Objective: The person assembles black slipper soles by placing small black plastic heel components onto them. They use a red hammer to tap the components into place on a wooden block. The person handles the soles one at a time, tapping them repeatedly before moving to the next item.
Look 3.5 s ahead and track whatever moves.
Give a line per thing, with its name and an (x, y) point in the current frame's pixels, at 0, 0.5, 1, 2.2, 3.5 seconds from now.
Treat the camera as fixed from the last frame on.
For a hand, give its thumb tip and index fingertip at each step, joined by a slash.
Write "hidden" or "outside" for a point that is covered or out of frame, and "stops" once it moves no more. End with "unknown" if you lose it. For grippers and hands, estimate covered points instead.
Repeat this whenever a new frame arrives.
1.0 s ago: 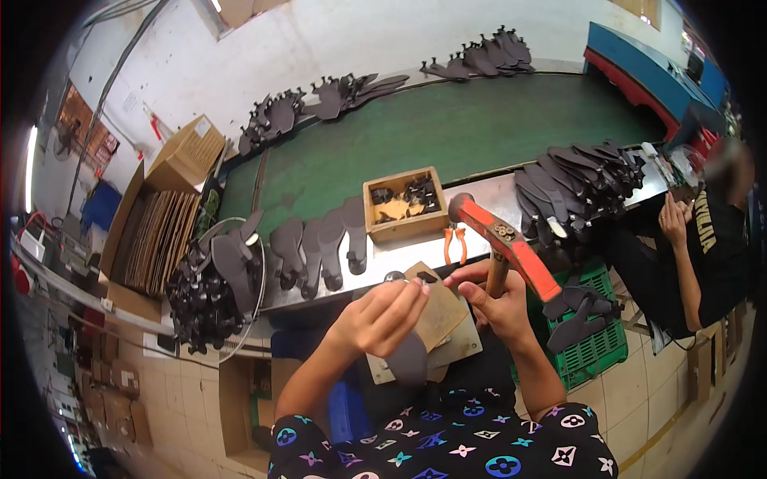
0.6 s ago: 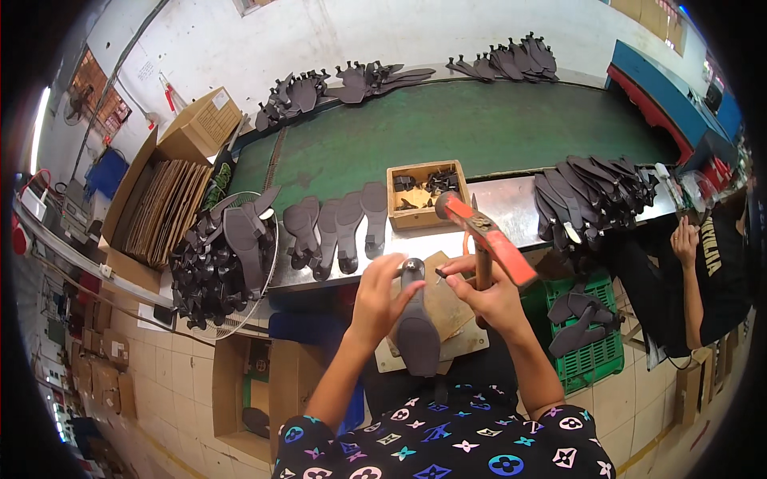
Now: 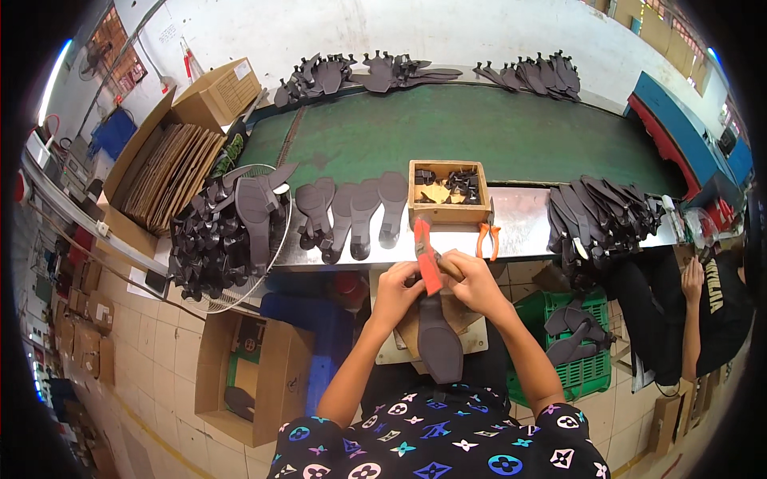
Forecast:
red hammer with wooden handle: (430, 257) (447, 256) (457, 277) (461, 272) (431, 304)
black heeled slipper sole: (436, 333) (437, 331) (437, 334) (443, 371) (429, 456)
small black plastic heel tip: (442, 272) (430, 274) (429, 275) (453, 334) (485, 432)
left hand: (428, 283)/(424, 267) (431, 282)/(431, 269) (430, 282)/(434, 271) (444, 343)/(453, 330) (458, 447)/(467, 439)
right hand: (441, 276)/(439, 265) (452, 281)/(453, 263) (458, 309)/(463, 285) (477, 296)/(480, 273) (483, 438)/(475, 415)

